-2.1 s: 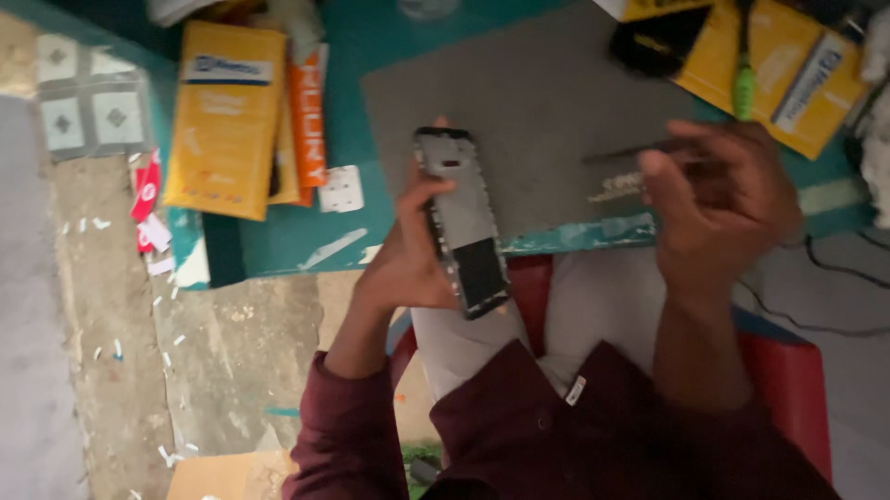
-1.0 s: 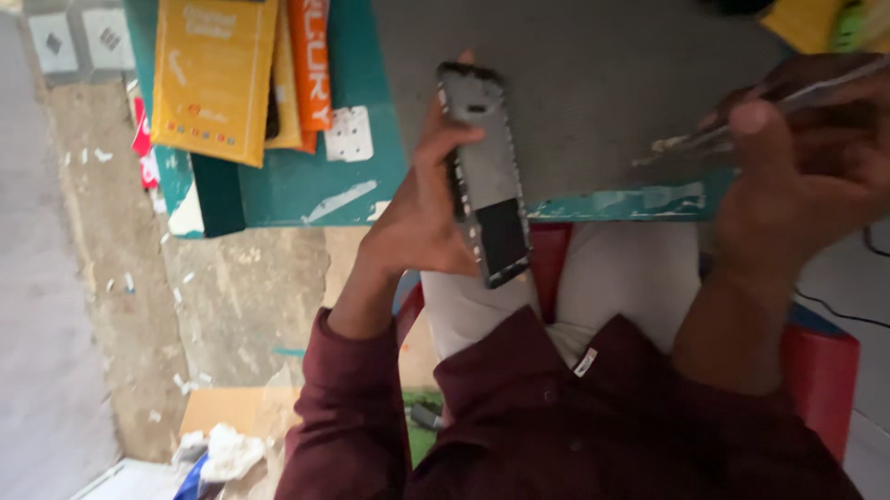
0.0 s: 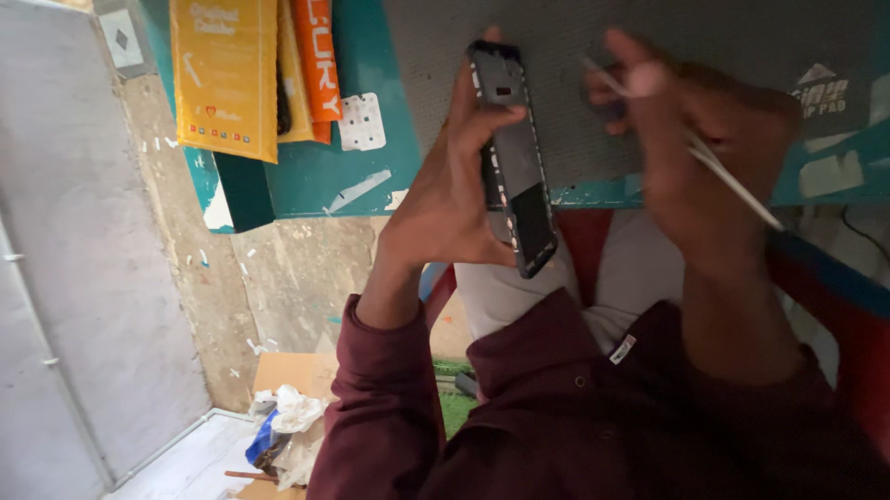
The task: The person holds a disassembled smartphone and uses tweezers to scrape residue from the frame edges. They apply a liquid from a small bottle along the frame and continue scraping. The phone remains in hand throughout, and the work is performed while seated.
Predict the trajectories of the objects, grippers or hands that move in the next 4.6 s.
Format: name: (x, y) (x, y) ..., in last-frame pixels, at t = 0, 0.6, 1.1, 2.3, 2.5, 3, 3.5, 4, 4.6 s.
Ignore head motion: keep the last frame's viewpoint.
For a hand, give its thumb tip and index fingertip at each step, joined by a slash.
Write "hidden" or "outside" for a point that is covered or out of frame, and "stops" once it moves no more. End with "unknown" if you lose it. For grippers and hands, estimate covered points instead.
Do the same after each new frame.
metal tweezers: (684, 143) (667, 151) (614, 150) (605, 142) (608, 148) (603, 138) (605, 148) (605, 142) (608, 155)
left hand: (552, 247)/(512, 115) (553, 261)/(513, 109) (535, 270)/(513, 118) (554, 257)/(526, 105) (555, 260)/(525, 108) (549, 261)/(518, 99) (548, 250)/(517, 93) (543, 258)/(517, 96) (541, 248)/(520, 93)
right hand: (634, 88)/(620, 55) (575, 110)/(601, 82) (571, 131)/(584, 88) (565, 123)/(579, 83) (567, 129)/(579, 91) (565, 121)/(577, 84) (566, 132)/(576, 92) (567, 121)/(576, 90) (570, 133)/(575, 97)

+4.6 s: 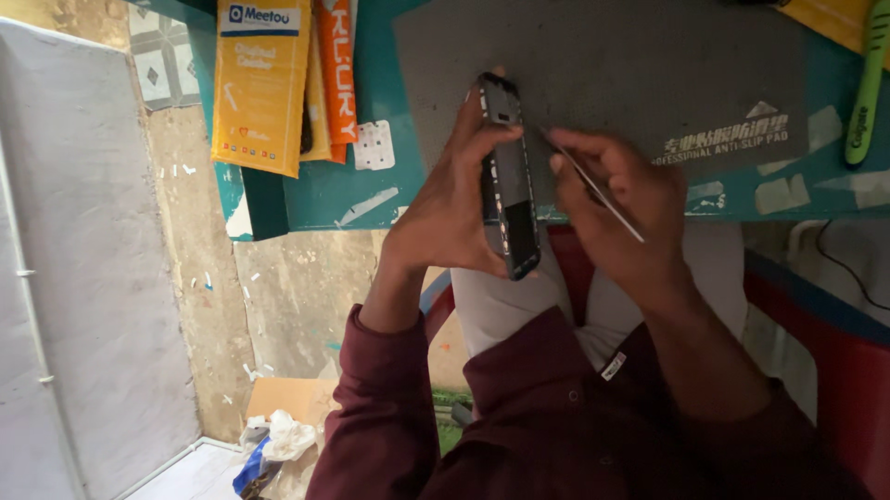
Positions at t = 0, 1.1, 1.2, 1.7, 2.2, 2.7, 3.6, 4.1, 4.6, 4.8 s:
disassembled smartphone frame: (510, 176) (506, 179) (510, 177) (509, 177) (509, 179) (477, 195) (450, 440) (463, 414) (498, 353) (476, 357)
metal tweezers: (587, 178) (580, 204) (578, 191) (574, 172) (624, 160) stops
green toothbrush with dark bristles: (871, 76) (871, 76) (871, 76) (871, 76) (871, 76) (763, 218) (642, 378) (562, 379) (594, 251) (573, 318)
left hand: (534, 264)/(512, 127) (538, 265)/(511, 133) (536, 264)/(512, 131) (535, 266)/(508, 130) (543, 269)/(501, 135) (515, 289)/(441, 151) (484, 495)/(381, 494) (496, 479)/(405, 409) (508, 430)/(453, 330) (491, 449)/(435, 315)
right hand: (555, 160)/(559, 131) (550, 183)/(554, 154) (550, 170)/(556, 143) (545, 147)/(551, 118) (599, 136)/(608, 106) (788, 68)/(774, 40) (612, 374)/(615, 346) (568, 360)/(561, 336) (593, 269)/(594, 246) (581, 304)/(577, 278)

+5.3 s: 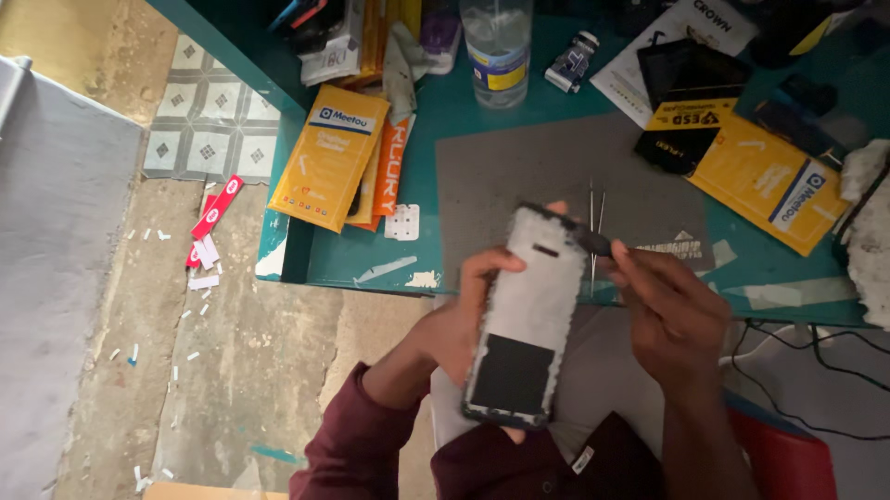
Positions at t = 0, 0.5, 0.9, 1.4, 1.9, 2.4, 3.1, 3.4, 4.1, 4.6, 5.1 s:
disassembled smartphone frame: (527, 315) (528, 328) (499, 333) (523, 349) (519, 350) (521, 355) (516, 345) (517, 341) (497, 248) (495, 241) (491, 239)
metal tweezers: (595, 231) (595, 231) (595, 231) (595, 231) (595, 231) (595, 231) (595, 231) (595, 231) (595, 231) (604, 212) (589, 213)
green toothbrush with dark bristles: (619, 260) (653, 256) (698, 257) (655, 312) (602, 337) (680, 304) (701, 265) (743, 169) (730, 190) (730, 190) hidden
left hand: (508, 431)/(516, 256) (491, 453)/(524, 262) (462, 431)/(493, 273) (474, 469)/(507, 316) (491, 463)/(503, 344) (496, 457)/(489, 368) (462, 439)/(476, 348) (475, 441)/(480, 338) (515, 328)/(486, 214) (516, 327)/(481, 210) (515, 322)/(475, 201)
right hand: (621, 273)/(620, 243) (660, 277)/(650, 261) (686, 266)/(698, 240) (661, 325)/(648, 315) (627, 327)/(615, 325) (662, 299)/(665, 276) (683, 271)/(692, 232) (747, 200)/(748, 157) (630, 238)/(594, 204) (637, 212)/(614, 199) (675, 154)/(671, 134)

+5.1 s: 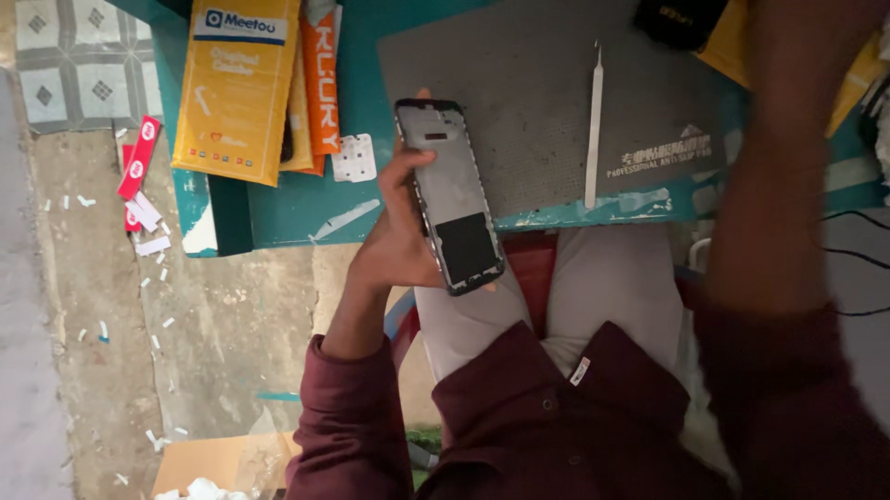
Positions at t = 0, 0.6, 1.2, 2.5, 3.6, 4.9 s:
disassembled smartphone frame: (449, 196) (412, 237) (410, 276) (412, 274) (412, 269) (394, 272)
black bottle with needle tip: hidden hidden (541, 35) (553, 37) (564, 42) (576, 64)
left hand: (492, 290)/(420, 152) (469, 324)/(364, 214) (457, 375)/(356, 278) (461, 380)/(355, 278) (457, 379)/(355, 273) (449, 378)/(330, 284)
right hand: (682, 37)/(679, 8) outside (546, 50)/(517, 30) (549, 57)/(521, 44) (564, 61)/(542, 54) (577, 92)/(556, 96)

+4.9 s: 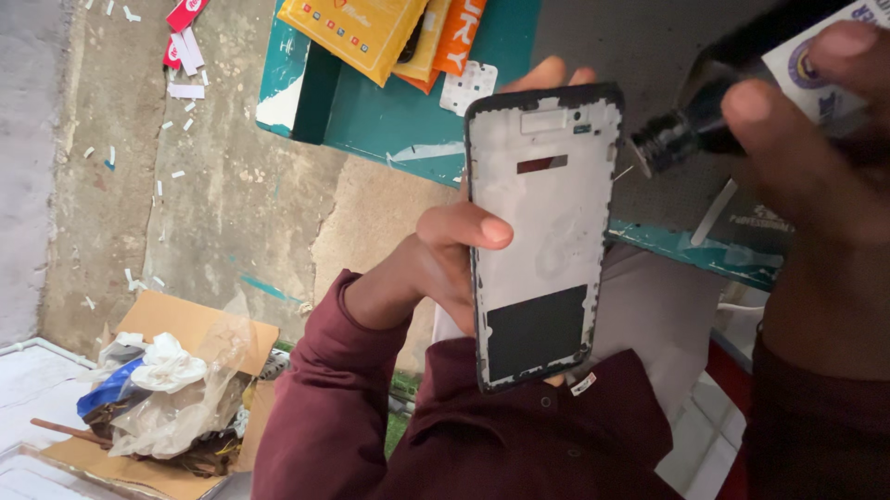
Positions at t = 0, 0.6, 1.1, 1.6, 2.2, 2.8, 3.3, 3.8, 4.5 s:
disassembled smartphone frame: (541, 235) (533, 222) (531, 216) (529, 210) (526, 218) (512, 211) (495, 203) (488, 194) (482, 185)
black bottle with needle tip: (779, 81) (770, 91) (768, 99) (765, 108) (756, 127) (753, 135) (744, 146) (736, 154) (738, 163)
left hand: (533, 362)/(495, 225) (520, 349)/(486, 215) (529, 344)/(492, 209) (536, 348)/(488, 204) (542, 348)/(485, 216) (540, 337)/(471, 205) (551, 340)/(439, 200) (554, 326)/(426, 194) (552, 316)/(411, 185)
right hand: (751, 112)/(746, 108) (753, 135)/(736, 141) (737, 134)/(737, 137) (746, 151)/(737, 154) (750, 173)/(712, 183) (738, 182)/(698, 190) (734, 189)/(692, 194) (729, 196)/(685, 198) (728, 203)/(683, 203)

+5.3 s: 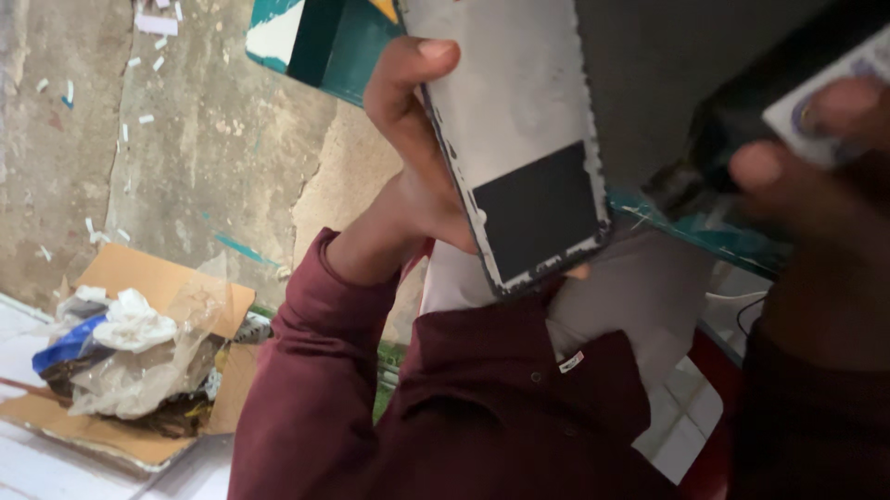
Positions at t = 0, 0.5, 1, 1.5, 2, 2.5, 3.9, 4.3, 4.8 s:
disassembled smartphone frame: (508, 97) (607, 119) (629, 99) (627, 114) (621, 119) (634, 113) (637, 121) stops
metal tweezers: (728, 205) (728, 205) (728, 205) (757, 154) (791, 77) hidden hidden hidden (708, 101)
left hand: (583, 256)/(428, 57) (616, 237)/(623, 57) (606, 212)/(657, 42) (595, 220)/(658, 56) (577, 215)/(659, 67) (598, 218)/(667, 63) (592, 222)/(678, 58) stops

